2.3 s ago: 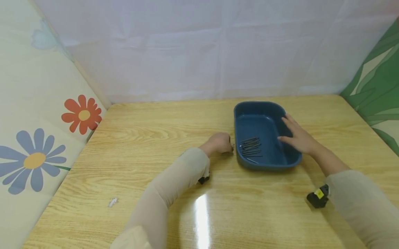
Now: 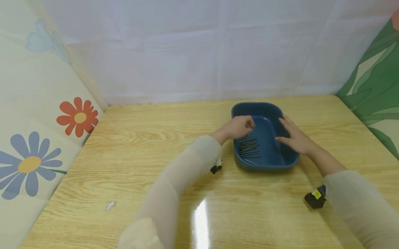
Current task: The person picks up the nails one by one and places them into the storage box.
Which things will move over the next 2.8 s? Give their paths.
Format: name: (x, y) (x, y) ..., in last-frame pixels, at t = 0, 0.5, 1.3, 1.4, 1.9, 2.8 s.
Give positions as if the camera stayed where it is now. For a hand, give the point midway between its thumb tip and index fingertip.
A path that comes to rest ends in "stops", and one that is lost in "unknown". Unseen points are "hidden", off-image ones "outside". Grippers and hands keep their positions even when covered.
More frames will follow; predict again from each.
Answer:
left hand: (257, 128) (259, 129) (259, 135) stops

